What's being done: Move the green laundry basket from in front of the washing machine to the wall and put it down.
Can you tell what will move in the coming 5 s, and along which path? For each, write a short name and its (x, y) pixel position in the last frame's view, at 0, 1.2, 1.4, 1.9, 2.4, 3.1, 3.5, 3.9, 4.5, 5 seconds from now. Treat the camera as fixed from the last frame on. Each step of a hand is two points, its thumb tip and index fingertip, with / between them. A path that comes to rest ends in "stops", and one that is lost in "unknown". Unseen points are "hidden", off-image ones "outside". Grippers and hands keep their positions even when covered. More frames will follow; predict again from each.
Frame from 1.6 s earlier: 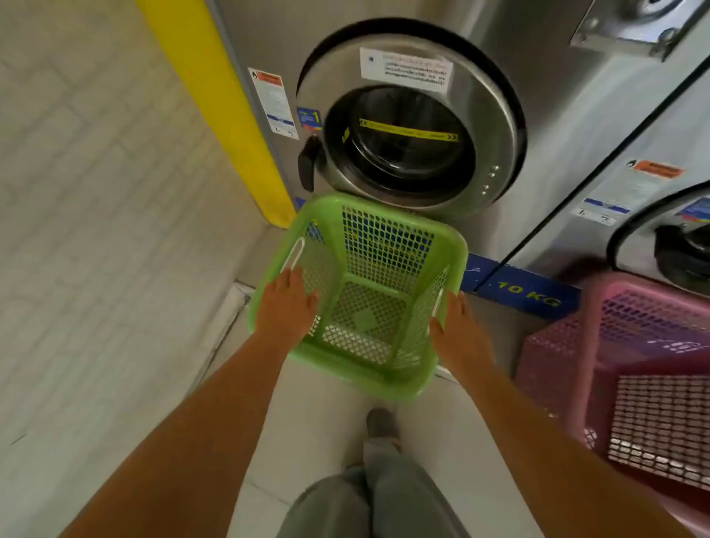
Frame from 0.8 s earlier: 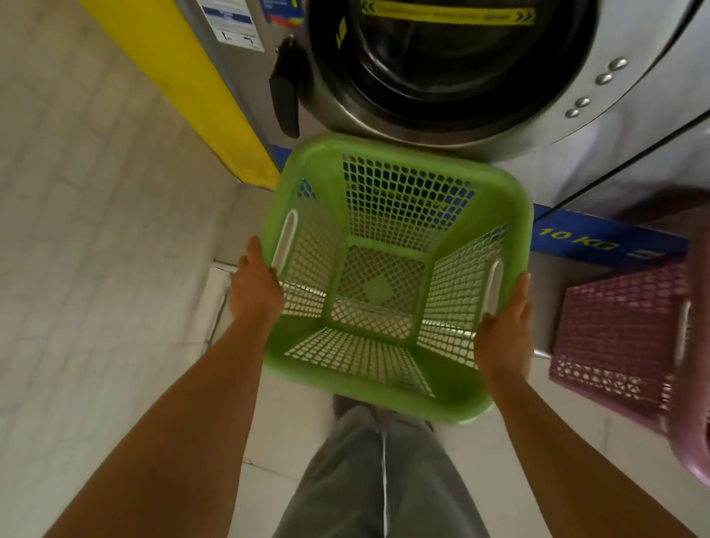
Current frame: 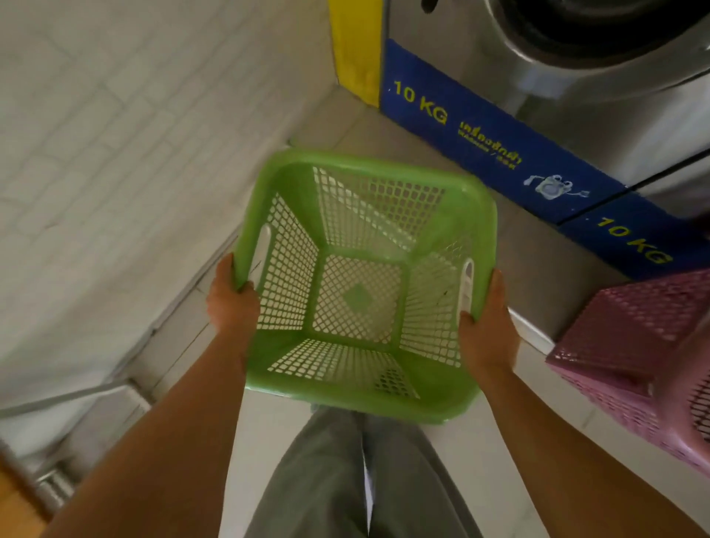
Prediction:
green laundry basket: (364, 286) (285, 337) stops
pink laundry basket: (643, 361) (643, 361) (643, 361) (643, 361) (643, 361) outside (673, 389) (557, 425) (516, 432) (521, 434)
left hand: (246, 285)/(236, 255) (256, 373)/(230, 346) (295, 385)/(278, 361) (571, 459)/(548, 415) outside outside/(698, 322) (643, 393)/(631, 371) (491, 461)/(483, 429) (437, 456)/(427, 433) (451, 474)/(425, 442)
right hand: (469, 314)/(502, 271) (370, 390)/(394, 358) (419, 418)/(445, 388) outside outside outside outside outside (648, 519)/(677, 492) (593, 526)/(616, 489)

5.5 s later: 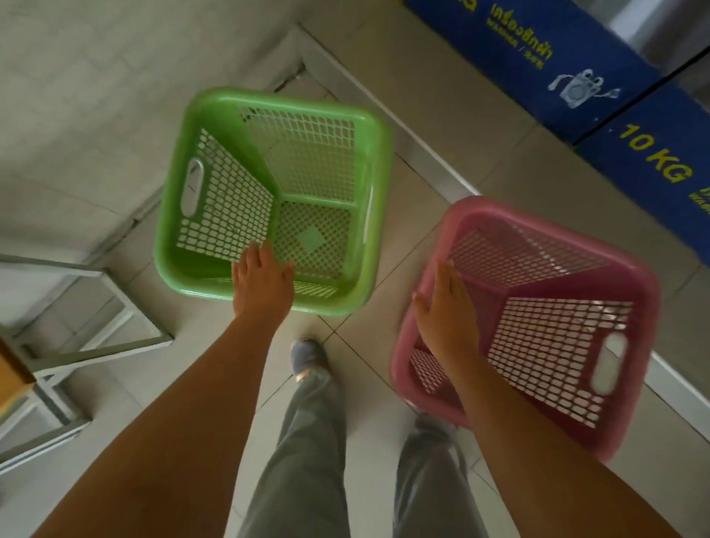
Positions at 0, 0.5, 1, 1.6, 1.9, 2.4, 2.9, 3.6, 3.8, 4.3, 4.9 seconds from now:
green laundry basket: (277, 205) (294, 207) (286, 224) (225, 348) (160, 474) outside outside outside outside outside outside
left hand: (288, 262)/(262, 241) (189, 207)/(155, 185) (171, 220)/(155, 225) (41, 440)/(33, 438) outside outside outside outside outside outside outside
right hand: (417, 291)/(443, 259) (354, 229)/(384, 191) (364, 239)/(387, 198) (329, 348)/(326, 289) (253, 454)/(224, 397) outside outside outside outside outside outside

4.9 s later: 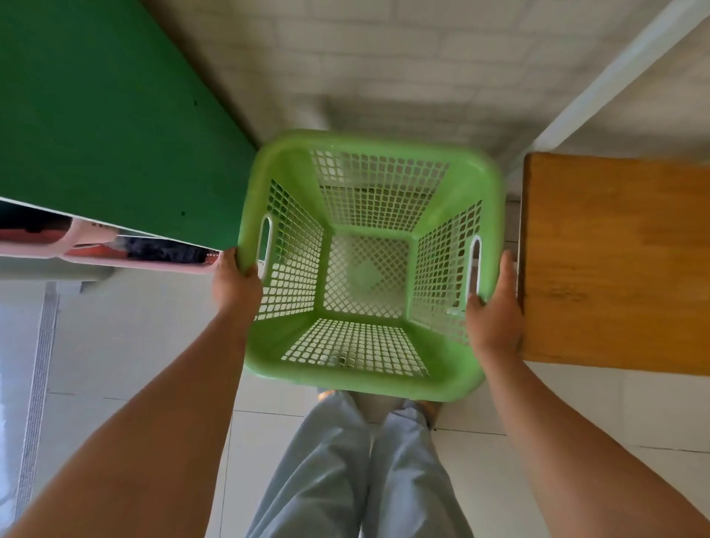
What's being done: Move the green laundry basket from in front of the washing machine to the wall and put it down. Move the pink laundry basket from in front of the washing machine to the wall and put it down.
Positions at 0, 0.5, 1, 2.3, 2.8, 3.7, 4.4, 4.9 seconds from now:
green laundry basket: (368, 266) (366, 256) (335, 239) stops
left hand: (249, 268)/(246, 255) (265, 273)/(238, 234) (319, 310)/(296, 276) outside outside outside outside outside
right hand: (477, 293)/(510, 252) (461, 289)/(492, 252) (506, 376)/(535, 335) outside outside outside outside outside

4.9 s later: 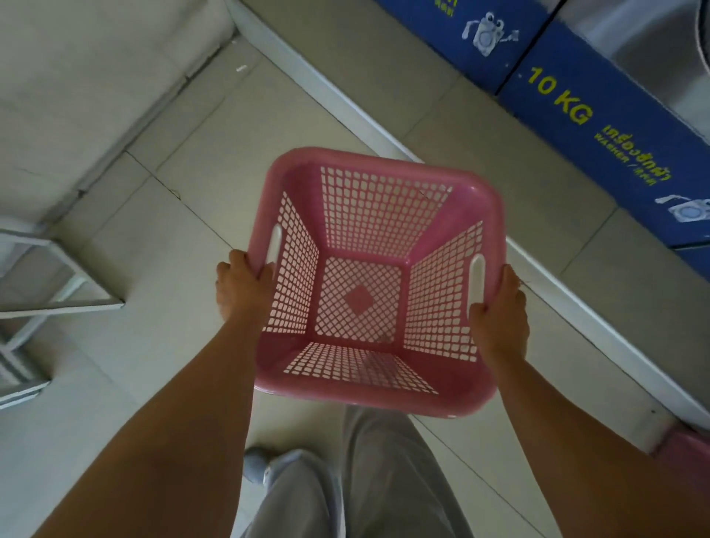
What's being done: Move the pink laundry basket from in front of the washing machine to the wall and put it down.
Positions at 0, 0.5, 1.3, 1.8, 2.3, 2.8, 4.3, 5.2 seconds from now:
pink laundry basket: (372, 283) (169, 387) outside outside outside hidden outside outside
left hand: (268, 263)/(247, 264) outside outside outside outside unknown
right hand: (480, 300)/(507, 267) (264, 382)/(280, 331) outside outside outside unknown

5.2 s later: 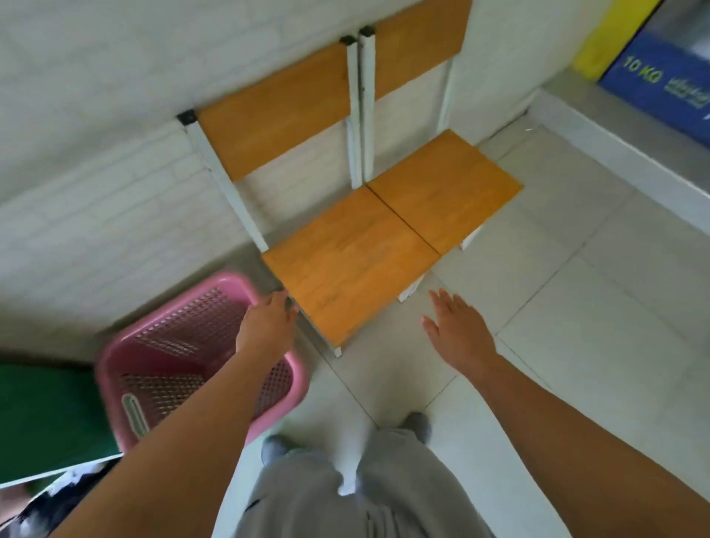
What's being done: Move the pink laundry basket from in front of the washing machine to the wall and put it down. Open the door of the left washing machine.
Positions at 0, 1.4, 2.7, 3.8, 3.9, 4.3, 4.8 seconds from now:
left hand: (293, 306)/(286, 305) (644, 88)/(631, 89) outside outside outside outside outside
right hand: (425, 316)/(434, 289) outside outside outside outside outside outside

